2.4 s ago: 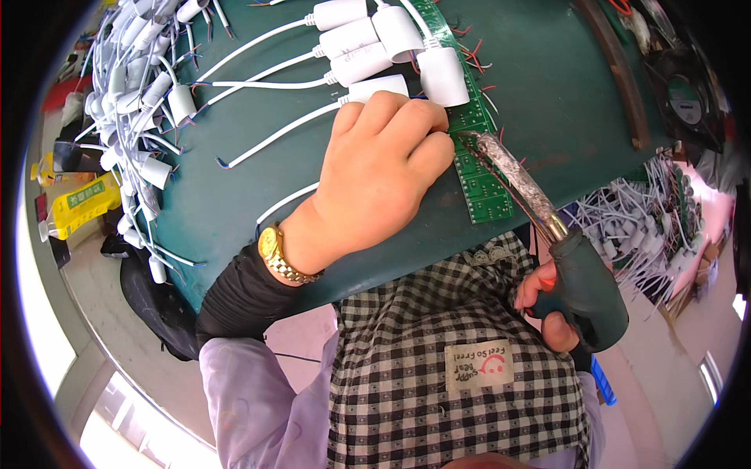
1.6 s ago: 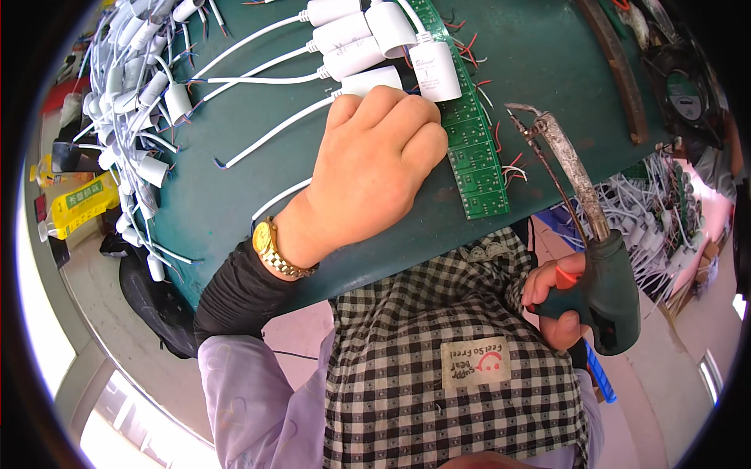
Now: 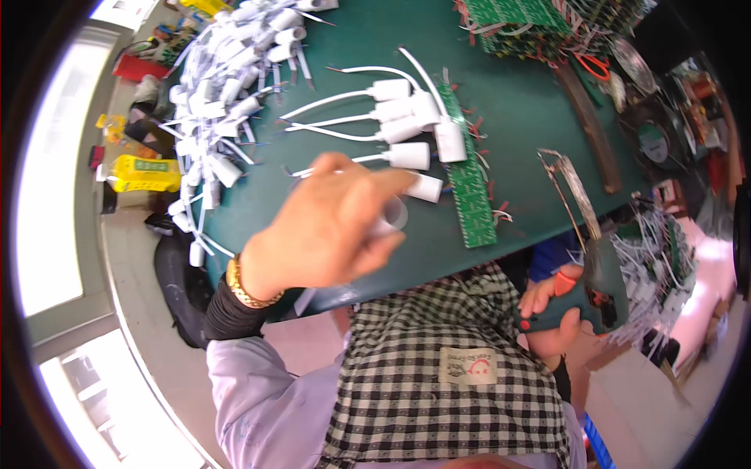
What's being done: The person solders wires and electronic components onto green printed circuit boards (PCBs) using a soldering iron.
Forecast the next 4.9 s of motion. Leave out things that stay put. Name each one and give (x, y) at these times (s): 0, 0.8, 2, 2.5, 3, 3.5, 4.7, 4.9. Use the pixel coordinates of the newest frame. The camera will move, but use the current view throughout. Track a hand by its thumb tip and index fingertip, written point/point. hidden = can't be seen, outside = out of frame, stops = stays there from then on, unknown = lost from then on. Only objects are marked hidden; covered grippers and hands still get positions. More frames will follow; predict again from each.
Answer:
dark green soldering gun: (600, 264) (590, 263) (546, 301) (536, 299) (562, 304) (552, 314) (562, 294) (558, 295)
left hand: (382, 233)/(405, 183) (436, 218)/(451, 200) (437, 209)/(447, 204) stops
right hand: (579, 317)/(563, 263) (566, 317)/(551, 263) (514, 339)/(517, 303) (506, 339)/(513, 304) (520, 345)/(532, 298) (519, 345)/(524, 299) (537, 340)/(533, 289) (535, 342)/(524, 293)

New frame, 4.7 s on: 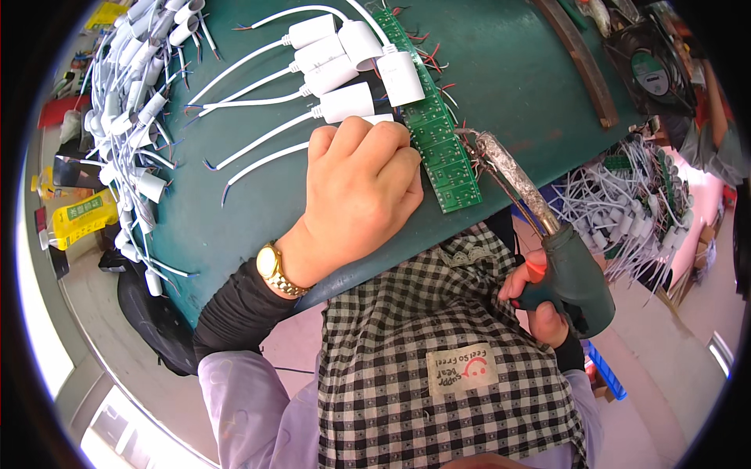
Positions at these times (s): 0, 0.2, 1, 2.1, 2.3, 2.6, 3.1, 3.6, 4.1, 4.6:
dark green soldering gun: (568, 254) (564, 257) (536, 253) (582, 246) (581, 245) (581, 244) (590, 234) (588, 231) (588, 241) (594, 241)
white lamp socket with cable: hidden hidden hidden hidden hidden (379, 165) (408, 127) stops
left hand: (399, 166)/(410, 161) (399, 171)/(411, 164) (392, 188)/(410, 161) (385, 182)/(409, 160) (378, 195)/(402, 147) (332, 202)/(348, 159) (171, 171)/(187, 141) (167, 141)/(161, 133) (150, 88)/(146, 83) (366, 226)/(392, 212)
right hand: (546, 316)/(530, 248) (543, 319)/(522, 255) (520, 309)/(511, 264) (555, 305)/(541, 241) (560, 302)/(545, 240) (552, 305)/(539, 238) (566, 282)/(564, 229) (563, 288)/(558, 235) (562, 290)/(557, 237) (568, 298)/(551, 232)

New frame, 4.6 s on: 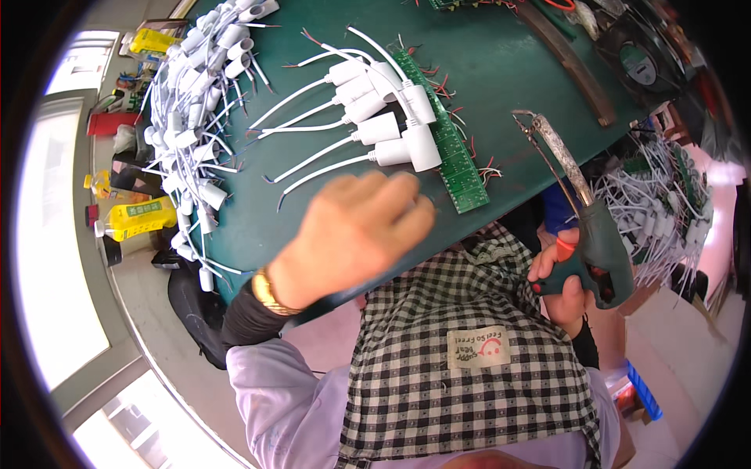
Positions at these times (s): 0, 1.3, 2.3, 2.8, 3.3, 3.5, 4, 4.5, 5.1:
dark green soldering gun: (598, 230) (554, 269) (576, 264) (556, 266) (560, 268) (575, 269) (579, 257) (556, 259) (572, 260)
left hand: (394, 224)/(413, 209) (434, 196)/(435, 185) (431, 204)/(435, 189) (436, 192)/(439, 185) (436, 192)/(438, 185) (436, 192)/(437, 184) (438, 191)/(440, 184) (428, 189)/(435, 180) (434, 189)/(433, 186)
right hand: (576, 284)/(560, 227) (531, 308)/(525, 289) (557, 317)/(546, 260) (530, 304)/(527, 292) (531, 315)/(530, 278) (552, 318)/(545, 265) (560, 315)/(546, 258) (533, 304)/(527, 298) (546, 315)/(536, 266)

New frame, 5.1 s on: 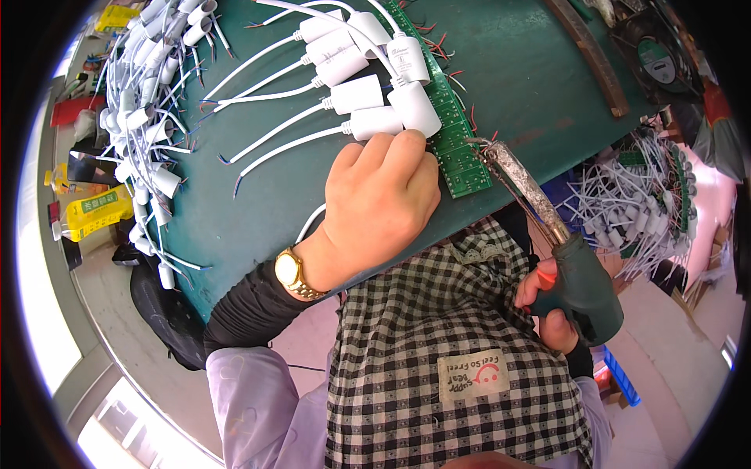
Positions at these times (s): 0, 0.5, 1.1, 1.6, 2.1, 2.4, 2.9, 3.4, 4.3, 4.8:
dark green soldering gun: (576, 263) (582, 261) (585, 249) (593, 244) (597, 232) (614, 245) (594, 259) (587, 263) (561, 272) (566, 280)
white lamp socket with cable: hidden hidden hidden (196, 22) (84, 136) (401, 238) hidden hidden (403, 201) (405, 202)
left hand: (421, 173)/(420, 169) (414, 172)/(422, 165) (353, 202)/(361, 171) (189, 39)/(194, 24) (107, 118)/(79, 82) (400, 270)/(425, 248) (428, 188)/(439, 182) (428, 185)/(440, 182) (428, 181)/(433, 180) (434, 180)/(437, 177)
right hand: (544, 322)/(534, 266) (555, 324)/(542, 255) (559, 319)/(546, 247) (568, 299)/(563, 241) (570, 298)/(556, 223) (580, 306)/(573, 231) (556, 316)/(555, 252) (554, 319)/(551, 256) (534, 314)/(526, 306) (535, 320)/(531, 289)

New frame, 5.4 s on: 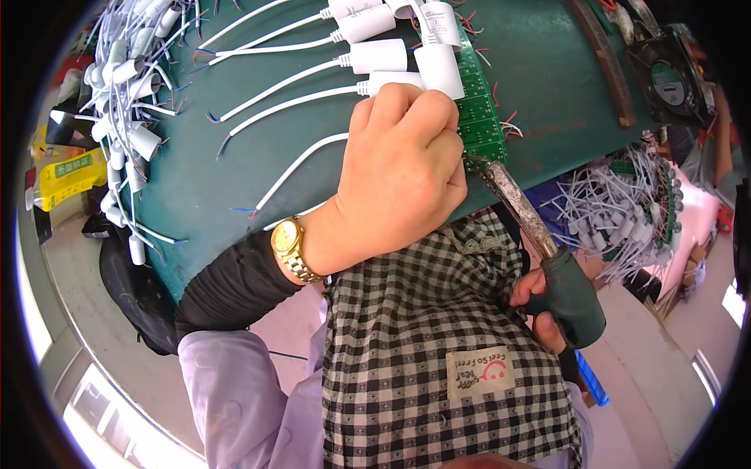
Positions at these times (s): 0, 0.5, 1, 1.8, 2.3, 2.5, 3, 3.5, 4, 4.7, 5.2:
dark green soldering gun: (563, 276) (583, 282) (561, 275) (579, 279) (615, 269) (612, 269) (623, 285) (598, 324) (536, 378) (584, 360) (635, 231)
narrow green PCB strip with attached sockets: (471, 73) (471, 73) (471, 73) (471, 73) (471, 73) (471, 73) (462, 83) (432, 122) (698, 197) hidden hidden
white lamp socket with cable: (393, 81) (393, 81) (393, 81) (393, 81) (393, 81) (393, 81) (379, 96) hidden hidden hidden hidden
white lamp socket with cable: (439, 72) (439, 72) (439, 72) (439, 72) (439, 72) (439, 72) (424, 91) hidden hidden hidden hidden
white lamp socket with cable: (411, 134) (411, 134) (411, 134) (411, 134) (411, 134) (411, 134) (384, 133) hidden hidden hidden hidden
white lamp socket with cable: (411, 176) (412, 178) hidden hidden hidden hidden (397, 170) (429, 187) hidden hidden hidden
left hand: (444, 163)/(445, 156) (439, 162)/(447, 157) (439, 164)/(445, 154) (439, 163)/(451, 151) (439, 167)/(448, 154) (438, 167)/(454, 155) (434, 76)/(469, 68) (363, 92)/(412, 61) (715, 196)/(711, 201) (652, 122)/(654, 115) outside
right hand: (538, 314)/(529, 288) (545, 326)/(540, 281) (530, 313)/(525, 284) (546, 325)/(540, 269) (582, 312)/(587, 250) (581, 306)/(589, 247) (591, 313)/(604, 261) (576, 328)/(590, 299) (527, 374)/(543, 358) (574, 358)/(587, 335) (617, 257)/(610, 213)

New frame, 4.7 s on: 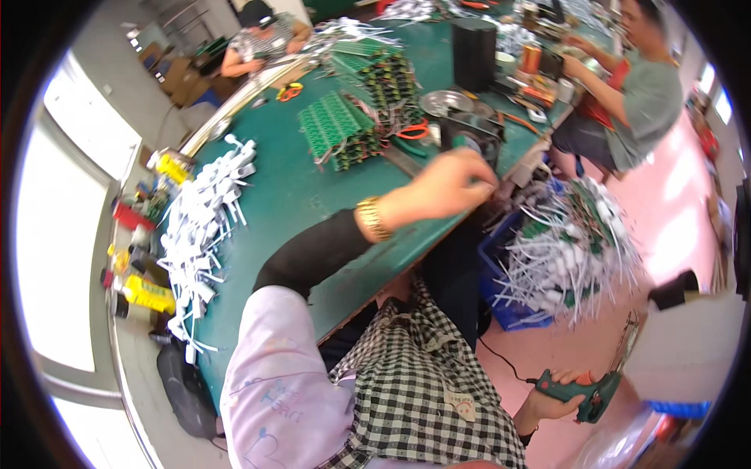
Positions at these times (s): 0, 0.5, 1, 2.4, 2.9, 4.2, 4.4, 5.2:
dark green soldering gun: (601, 390) (541, 262) (563, 132) hidden hidden hidden hidden hidden
wide green PCB panel: (334, 122) (342, 123) (287, 206) (301, 304) (305, 221) (273, 225) (292, 221) (267, 216)
left hand: (485, 189)/(488, 182) (315, 132)/(315, 149) (263, 221)/(275, 215) (253, 277)/(267, 264) (269, 250)/(272, 209) (264, 236)/(268, 218) (279, 233)/(280, 224) (265, 213)/(262, 210)
right hand: (586, 397)/(591, 371) (537, 291)/(516, 269) (562, 130)/(542, 129) (286, 242)/(285, 234) (302, 237)/(302, 203) (276, 232)/(271, 216) (286, 228)/(280, 210) (277, 210)/(283, 201)

